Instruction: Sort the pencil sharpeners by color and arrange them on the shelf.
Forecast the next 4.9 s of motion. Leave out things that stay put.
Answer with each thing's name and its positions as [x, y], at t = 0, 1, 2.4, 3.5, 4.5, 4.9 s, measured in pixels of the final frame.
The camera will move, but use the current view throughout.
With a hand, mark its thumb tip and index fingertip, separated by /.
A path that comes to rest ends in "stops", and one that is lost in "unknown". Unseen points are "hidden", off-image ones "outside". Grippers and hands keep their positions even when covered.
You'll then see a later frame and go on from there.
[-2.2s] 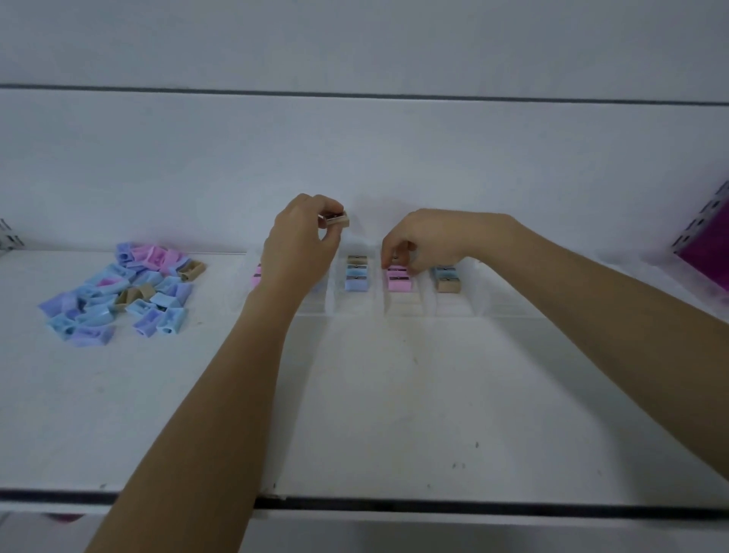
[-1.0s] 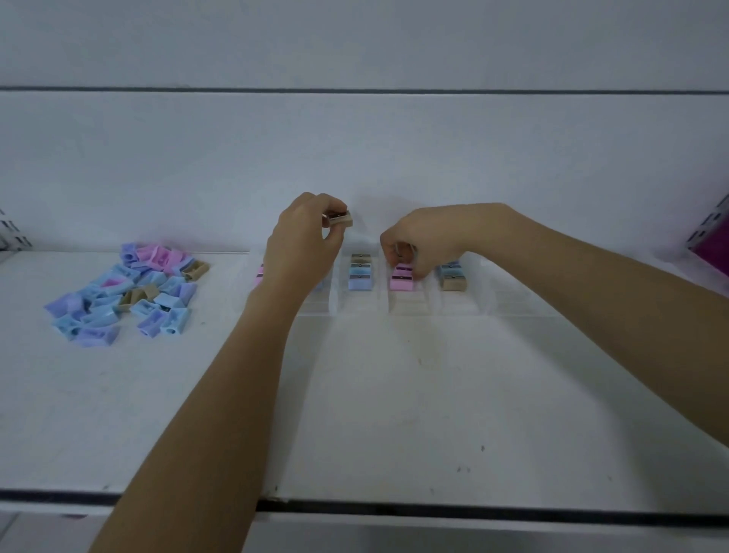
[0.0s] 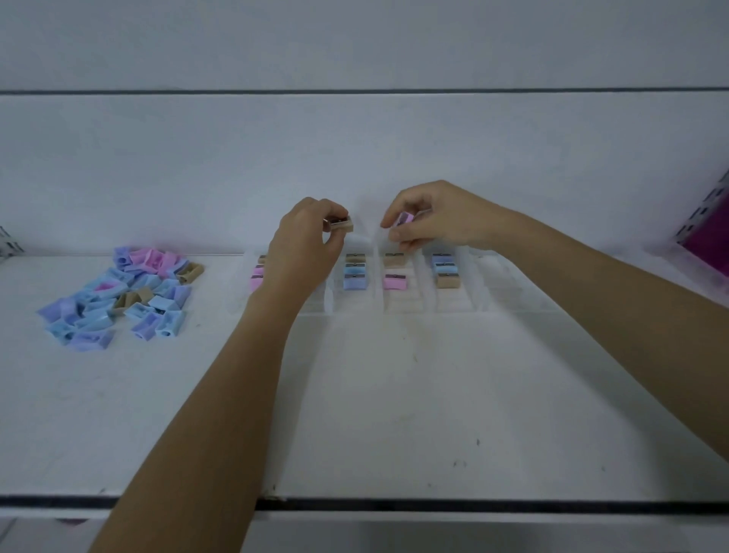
tan pencil sharpener: [339, 226] [348, 230] [350, 230] [327, 216] [256, 297] [259, 297]
pink pencil sharpener: [404, 219] [396, 270] stops
left hand: [340, 221]/[344, 211] [347, 224]/[352, 214] [348, 225]/[354, 215] [329, 210]/[332, 198] [252, 285]/[250, 286] [249, 280]/[257, 283]
right hand: [389, 239]/[380, 227] [397, 266]/[395, 266] [404, 278]/[396, 276] [405, 229]/[400, 233] [273, 293]/[279, 294] [273, 295]/[277, 294]

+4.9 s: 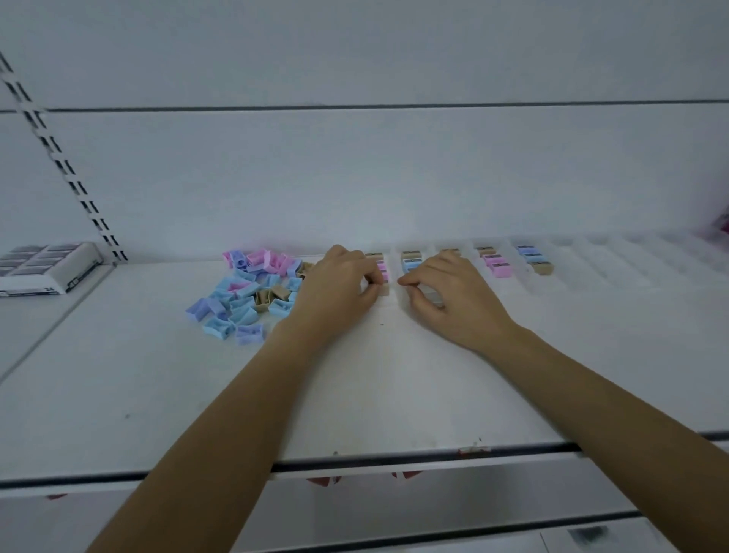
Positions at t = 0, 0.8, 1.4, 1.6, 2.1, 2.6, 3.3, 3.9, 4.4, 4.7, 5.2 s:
pink pencil sharpener: hidden hidden hidden [223, 263] [183, 263] [177, 244] [209, 218] [416, 219] [417, 254] [423, 278] [431, 286]
pink pencil sharpener: hidden hidden hidden [260, 258] [232, 256] [217, 258] [285, 231] [494, 214] [467, 272] [465, 284] [462, 284]
left hand: [375, 274]/[377, 277] [322, 239]/[330, 232] [197, 262]/[233, 246] [214, 268]/[239, 252] [194, 263]/[195, 243] [180, 249]/[190, 237] [229, 222]/[227, 217] [429, 225]/[431, 213] [427, 260]/[424, 251] [432, 282]/[423, 276] [432, 271]/[426, 270]
right hand: [410, 285]/[401, 286] [405, 271]/[396, 264] [244, 262]/[246, 240] [243, 267]/[245, 253] [230, 268]/[224, 245] [210, 273]/[207, 246] [268, 242]/[267, 231] [480, 221]/[485, 210] [463, 275]/[470, 270] [461, 281]/[468, 280] [461, 281]/[465, 281]

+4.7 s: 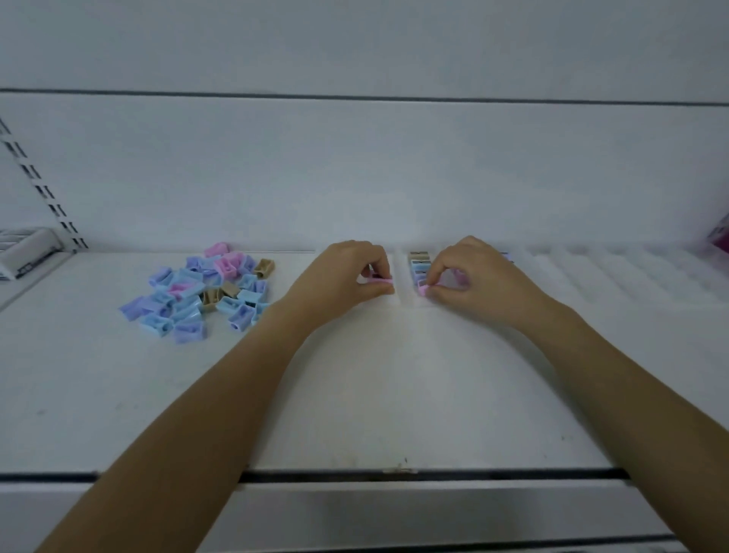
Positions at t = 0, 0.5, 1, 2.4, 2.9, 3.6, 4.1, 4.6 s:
pink pencil sharpener: [216, 249] [216, 249] [216, 249] [216, 249] [216, 249] [216, 249] [198, 254] [164, 229]
pink pencil sharpener: hidden hidden hidden hidden hidden [225, 260] [205, 261] [176, 259]
left hand: [391, 285]/[382, 279] [391, 274]/[387, 273] [383, 272]/[379, 273] [349, 246]/[357, 244] [284, 206]/[297, 203] [170, 250]/[199, 237] [197, 254]/[213, 255] [162, 237]/[172, 217]
right hand: [420, 287]/[429, 285] [421, 286]/[426, 287] [427, 285]/[425, 286] [446, 267]/[429, 271] [440, 213]/[406, 207] [207, 265]/[218, 248] [203, 264]/[191, 264] [186, 264]/[164, 241]

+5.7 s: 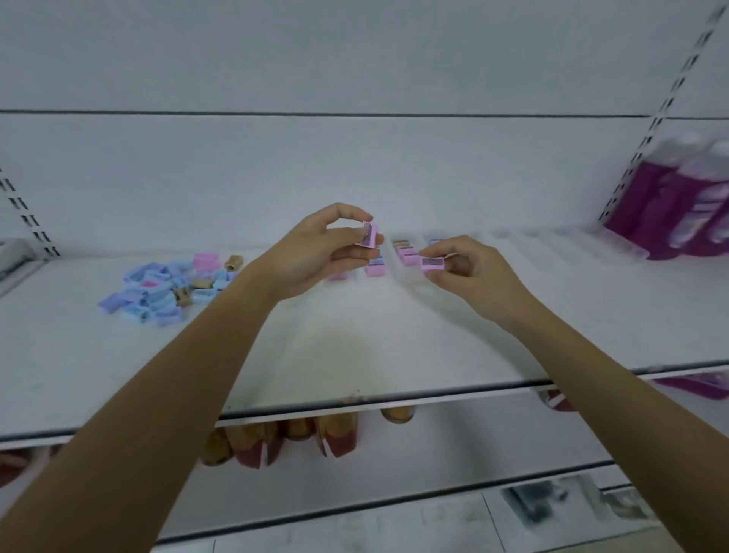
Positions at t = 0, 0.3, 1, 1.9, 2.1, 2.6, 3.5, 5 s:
pink pencil sharpener: [369, 235] [372, 223] [414, 245] [418, 269] stops
pink pencil sharpener: [432, 263] [453, 251] [461, 242] [449, 265] stops
lavender pencil sharpener: hidden hidden hidden [157, 290] [157, 290] [157, 290] [157, 290] [75, 300]
left hand: [365, 230]/[372, 220] [382, 229]/[380, 216] [418, 245]/[414, 239] [412, 259]/[411, 263] [415, 261]/[407, 263] [423, 257]/[409, 264] [414, 252]/[405, 258] [112, 300]/[109, 296]
right hand: [427, 272]/[423, 256] [450, 260]/[445, 244] [461, 248]/[457, 243] [462, 261]/[448, 263] [462, 255]/[448, 258] [462, 255]/[449, 260] [462, 252]/[450, 257] [135, 285]/[140, 284]

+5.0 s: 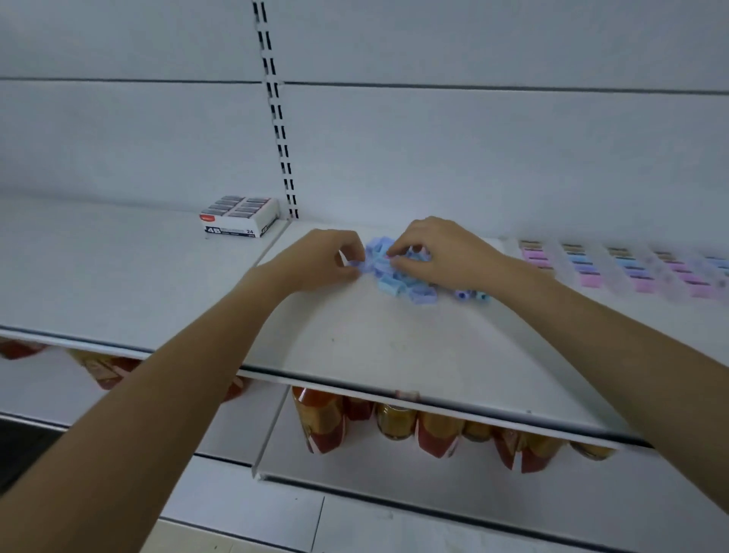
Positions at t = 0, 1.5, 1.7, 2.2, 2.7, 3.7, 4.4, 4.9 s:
lavender pencil sharpener: [360, 266] [356, 217] [425, 206] [591, 220] [573, 275] [555, 286] stops
lavender pencil sharpener: [392, 261] [416, 253] [457, 252] [660, 255] [601, 282] [592, 291] stops
left hand: [364, 268]/[360, 263] [371, 231]/[380, 218] [439, 209]/[442, 208] [586, 219]/[577, 210] [574, 274]/[541, 271] [547, 274]/[538, 272] stops
right hand: [394, 258]/[391, 258] [413, 261]/[406, 240] [453, 257]/[446, 239] [649, 258]/[642, 238] [603, 283]/[605, 281] [604, 286]/[600, 289] [612, 289]/[601, 287] [615, 291]/[602, 290]

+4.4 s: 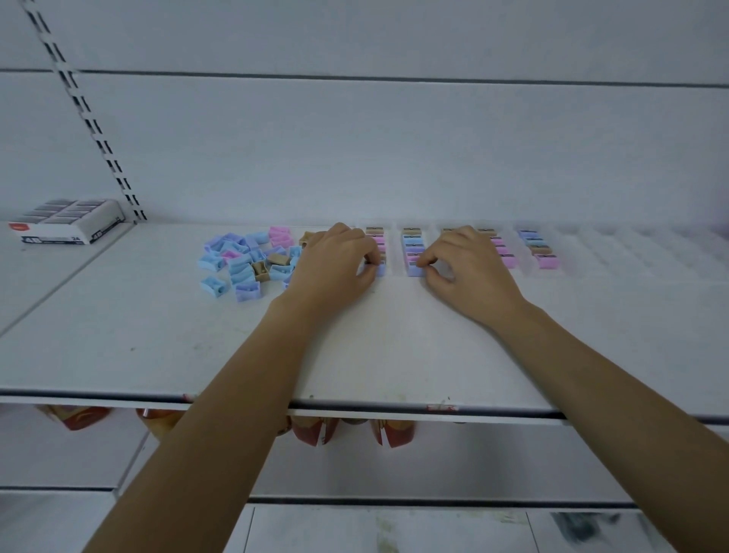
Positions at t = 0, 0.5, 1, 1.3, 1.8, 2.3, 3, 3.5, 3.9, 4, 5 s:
lavender pencil sharpener: hidden hidden hidden hidden [212, 244] [206, 240] [183, 215] [177, 216] [168, 220] [170, 223] [412, 216]
pink pencil sharpener: [230, 254] [230, 254] [230, 254] [230, 254] [236, 255] [230, 244] [216, 219] [246, 225] [241, 225] [241, 225] [493, 231]
left hand: [372, 257]/[372, 257] [377, 259]/[373, 261] [329, 202]/[335, 191] [220, 203]/[233, 196] [206, 251]/[220, 241] [203, 246]/[220, 232] [190, 232]/[190, 206] [189, 230]/[183, 210] [188, 226]/[172, 218] [190, 230]/[171, 223] [420, 217]/[419, 215]
right hand: [429, 267]/[423, 266] [431, 269]/[424, 269] [415, 252]/[401, 246] [286, 256]/[272, 237] [220, 260]/[227, 254] [224, 245]/[225, 233] [217, 225]/[201, 211] [237, 230]/[232, 212] [231, 229]/[228, 218] [228, 227]/[226, 219] [489, 230]/[492, 232]

